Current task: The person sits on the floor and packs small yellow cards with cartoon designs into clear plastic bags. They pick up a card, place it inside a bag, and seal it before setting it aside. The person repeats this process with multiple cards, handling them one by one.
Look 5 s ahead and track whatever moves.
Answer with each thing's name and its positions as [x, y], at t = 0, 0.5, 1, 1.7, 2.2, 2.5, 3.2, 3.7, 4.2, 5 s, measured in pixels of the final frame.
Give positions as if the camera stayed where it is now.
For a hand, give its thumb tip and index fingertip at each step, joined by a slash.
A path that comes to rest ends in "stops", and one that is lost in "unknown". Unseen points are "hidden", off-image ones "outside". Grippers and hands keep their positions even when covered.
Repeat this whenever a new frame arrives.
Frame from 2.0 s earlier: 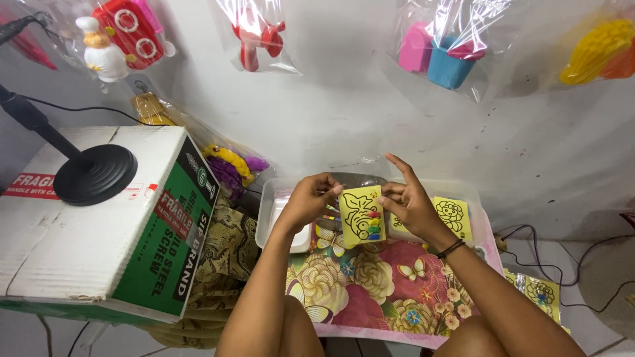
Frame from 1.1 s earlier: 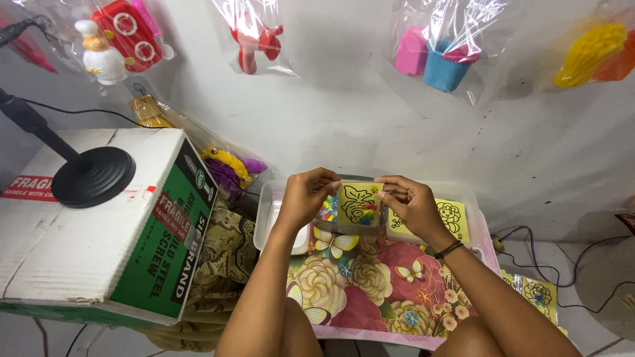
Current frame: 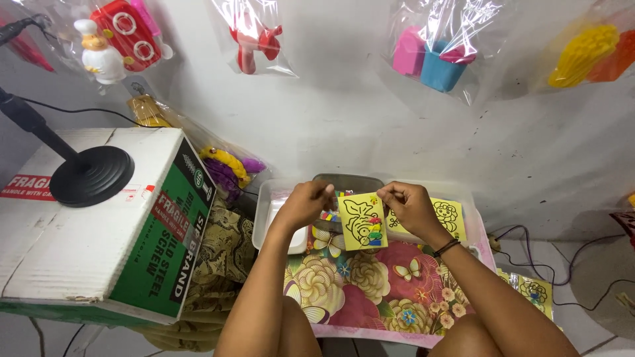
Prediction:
bagged yellow fish card with colored pieces: [362, 220] [359, 225] [377, 250] [370, 215] [365, 233] [368, 231] [357, 229] [363, 224] [364, 187] [364, 224]
left hand: [333, 189]/[333, 202] [345, 204]/[344, 202] [366, 215]/[368, 216] [352, 199]/[350, 201] [354, 214]/[351, 214] [360, 222]/[359, 214] [344, 209]/[345, 210] [332, 208]/[342, 200] [366, 209]/[366, 197] [348, 217]/[349, 213]
right hand: [383, 191]/[378, 202] [385, 186]/[378, 204] [366, 216]/[353, 193] [382, 196]/[385, 169] [371, 211]/[368, 206] [371, 215]/[370, 217] [377, 209]/[376, 211] [385, 201]/[379, 205] [380, 197]/[375, 194] [374, 202]/[382, 164]

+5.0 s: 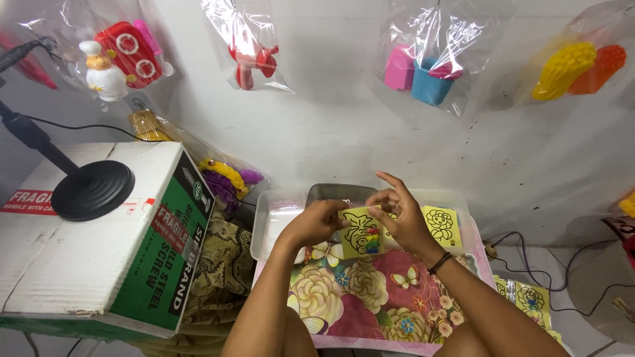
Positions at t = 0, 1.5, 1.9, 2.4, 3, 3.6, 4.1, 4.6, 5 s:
bagged yellow fish card with colored pieces: [361, 232] [409, 224] [504, 262] outside outside [489, 332] [488, 322] outside hidden
left hand: [346, 225]/[346, 221] [348, 225]/[348, 210] [336, 239]/[343, 215] [328, 247]/[334, 234] [295, 249]/[312, 235] [305, 248]/[307, 238] [308, 247]/[321, 238] [332, 246]/[335, 237] [316, 226]/[318, 220]
right hand: [370, 210]/[378, 173] [420, 205]/[429, 183] [519, 248]/[524, 244] outside outside [495, 335]/[497, 321] [488, 347]/[481, 327] [539, 259]/[538, 248] [444, 204]/[440, 198]

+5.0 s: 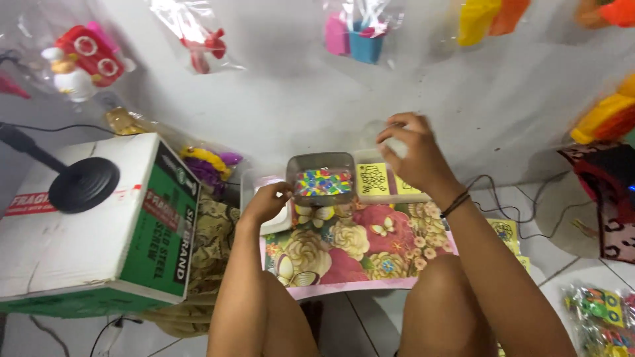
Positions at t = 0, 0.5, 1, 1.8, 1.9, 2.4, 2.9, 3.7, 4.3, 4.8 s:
clear plastic bag: hidden [265, 196] [267, 201] [274, 169] [299, 169] [330, 171] [331, 179] [332, 184] [328, 185] [333, 192]
left hand: [289, 195]/[291, 190] [272, 214]/[270, 214] [277, 218]/[260, 216] [265, 171]/[267, 176] [276, 171]/[279, 173] [325, 192]/[326, 190] [326, 188]/[326, 186] [324, 193]/[326, 195] [322, 193]/[324, 198] [324, 194]/[328, 191]
right hand: [384, 152]/[379, 148] [348, 217]/[347, 211] [345, 224]/[344, 217] [337, 203]/[338, 200] [334, 190]/[335, 190] [346, 163]/[344, 164] [340, 166]/[337, 164] [351, 160]/[342, 180] [341, 171]/[335, 183] [341, 180]/[328, 179]

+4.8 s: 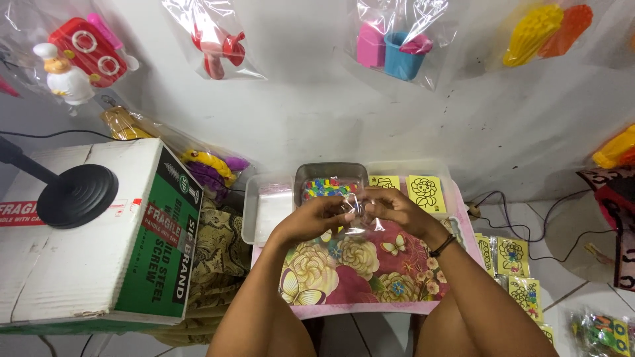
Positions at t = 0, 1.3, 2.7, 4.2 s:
clear plastic bag: [359, 216] [355, 227] [352, 222] [346, 213]
left hand: [350, 218]/[353, 214] [348, 229]/[347, 221] [339, 227]/[338, 214] [326, 219]/[325, 211]
right hand: [369, 204]/[352, 200] [363, 217]/[342, 220] [381, 190]/[364, 196] [413, 206]/[416, 204]

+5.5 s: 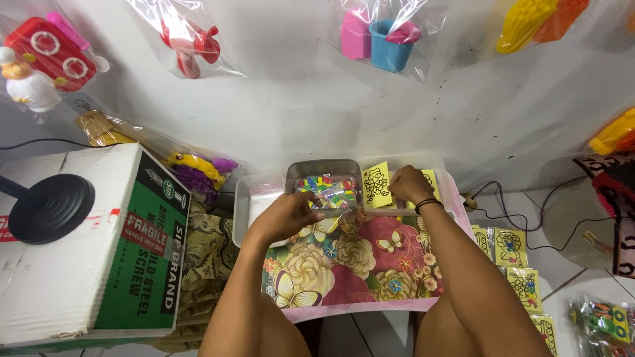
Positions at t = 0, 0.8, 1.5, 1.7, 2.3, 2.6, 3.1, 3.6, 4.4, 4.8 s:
clear plastic bag: [339, 211] [339, 211] [339, 211] [339, 211] [334, 210] [331, 199] [346, 216] [346, 204] stops
yellow flower design card: [377, 185] [395, 182] [395, 171] [394, 172] [367, 198] [371, 194] [355, 216] [346, 202] [348, 201] [343, 211]
left hand: [316, 219]/[316, 210] [315, 218]/[315, 210] [319, 219]/[317, 209] [318, 220]/[317, 209] [330, 220]/[326, 204] [329, 221]/[322, 202] [340, 220]/[340, 212] [340, 203]/[334, 196] [344, 214]/[341, 205] [342, 216]/[342, 205]
right hand: [396, 189]/[393, 192] [408, 178]/[409, 177] [415, 159]/[411, 154] [411, 156]/[401, 150] [379, 176]/[368, 175] [385, 173]/[374, 170] [362, 195]/[354, 177] [371, 180]/[366, 170] [374, 175]/[370, 172] [367, 184]/[361, 186]

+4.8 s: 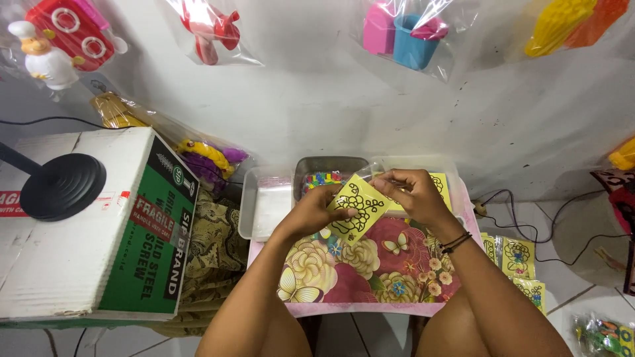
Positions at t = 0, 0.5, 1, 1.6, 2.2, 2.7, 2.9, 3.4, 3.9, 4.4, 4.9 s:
clear plastic bag: [358, 203] [363, 207] [350, 200] [316, 168] [310, 174] [311, 175] [311, 176] [315, 177] [324, 190] [332, 203] [336, 216]
yellow flower design card: [356, 208] [359, 218] [347, 205] [314, 179] [308, 182] [309, 183] [309, 185] [312, 186] [319, 195] [326, 212] [329, 223]
small packet of colored pieces: hidden hidden hidden hidden hidden hidden [340, 193] [341, 189] [372, 164] [384, 174] [365, 191]
left hand: [351, 214]/[351, 203] [347, 222]/[357, 206] [337, 208]/[347, 193] [303, 181]/[309, 169] [304, 181]/[301, 181] [304, 182]/[302, 182] [305, 183]/[303, 184] [305, 186]/[306, 186] [313, 199]/[312, 188] [321, 211]/[324, 198] [325, 214]/[328, 211]
right hand: [378, 183]/[372, 185] [395, 177]/[393, 164] [388, 177]/[385, 169] [368, 203]/[363, 202] [353, 211]/[349, 210] [339, 204]/[350, 211] [334, 201]/[352, 214] [335, 190]/[349, 202] [376, 170]/[382, 169] [384, 178]/[389, 152] [373, 185]/[370, 180]

